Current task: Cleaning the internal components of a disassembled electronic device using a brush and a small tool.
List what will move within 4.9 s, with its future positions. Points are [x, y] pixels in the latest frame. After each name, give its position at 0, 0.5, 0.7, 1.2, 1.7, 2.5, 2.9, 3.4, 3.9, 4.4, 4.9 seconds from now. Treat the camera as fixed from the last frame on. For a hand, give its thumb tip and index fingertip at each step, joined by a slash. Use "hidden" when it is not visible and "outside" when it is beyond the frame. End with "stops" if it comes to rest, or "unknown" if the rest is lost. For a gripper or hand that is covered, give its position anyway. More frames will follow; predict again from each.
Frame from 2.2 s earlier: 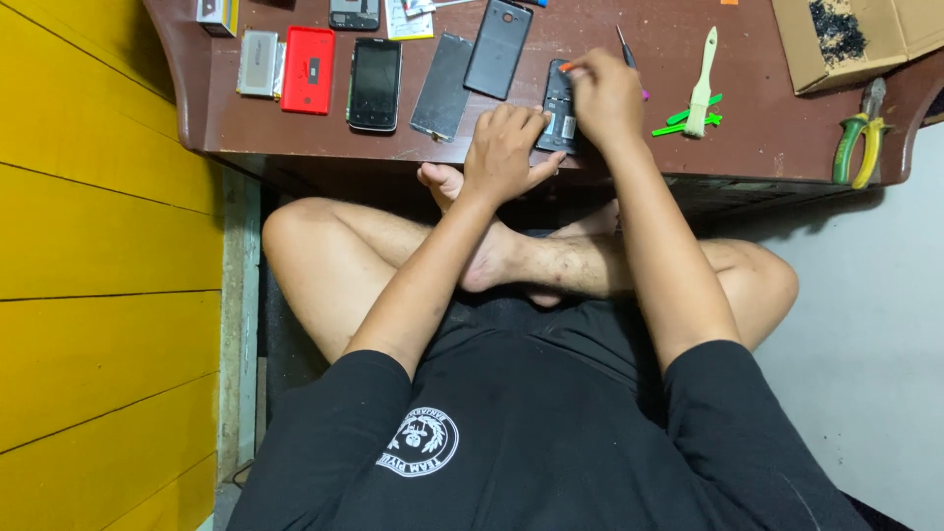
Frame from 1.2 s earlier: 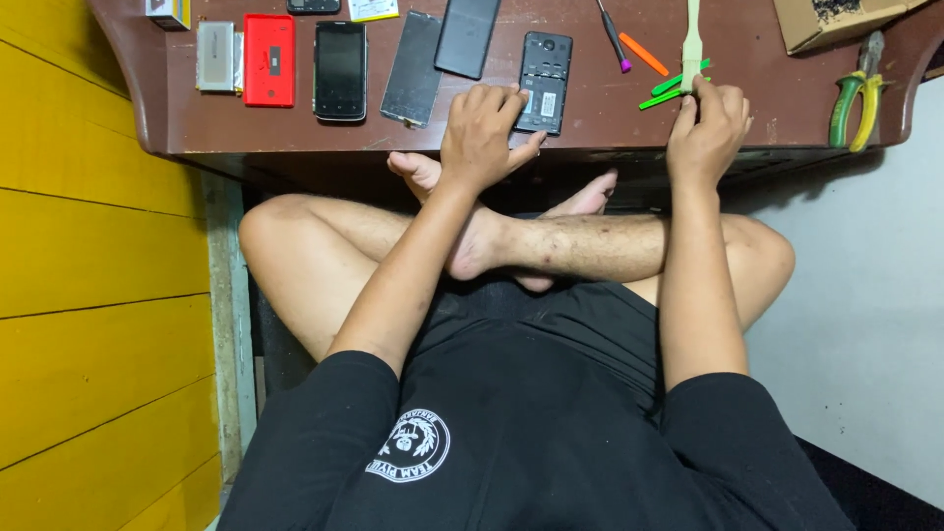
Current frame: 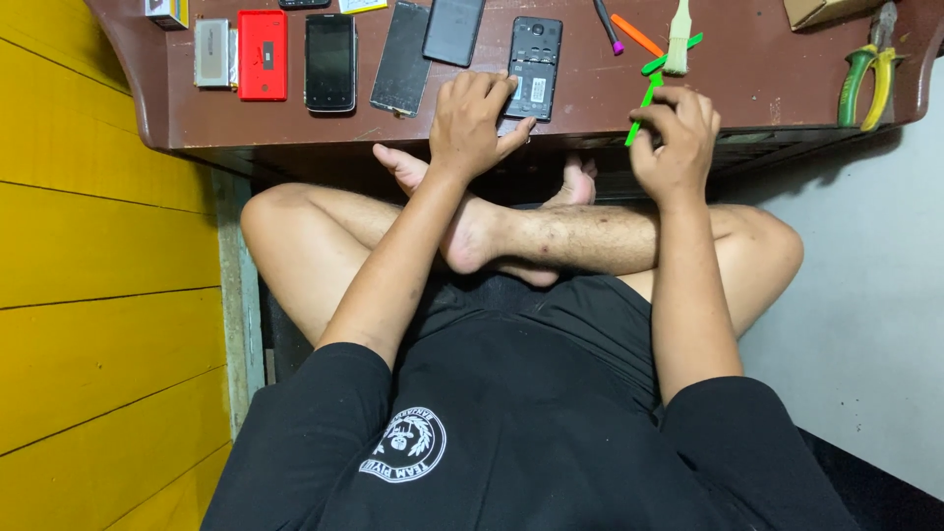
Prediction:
green plastic pry tool: [643, 111] [629, 85] [580, 33] [562, 23] [556, 25] [561, 22] [564, 22] [556, 24] [555, 28] [561, 26] [547, 27]
right hand: [642, 131]/[635, 117] [630, 86]/[630, 70] [576, 37]/[590, 16] [557, 21]/[561, 16] [557, 21]/[562, 16] [555, 20]/[559, 17] [557, 20]/[563, 17] [554, 22]/[559, 18] [556, 22]/[561, 19] [554, 23]/[558, 19] [546, 24]/[552, 23]

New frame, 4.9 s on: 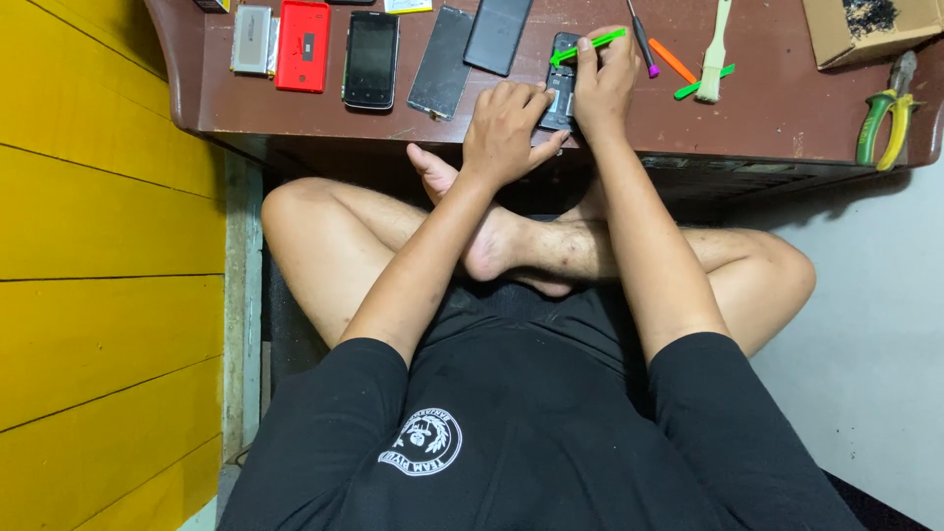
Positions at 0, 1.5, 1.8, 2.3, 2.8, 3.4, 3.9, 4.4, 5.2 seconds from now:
green plastic pry tool: [588, 44] [601, 42] [592, 44] [603, 46] stops

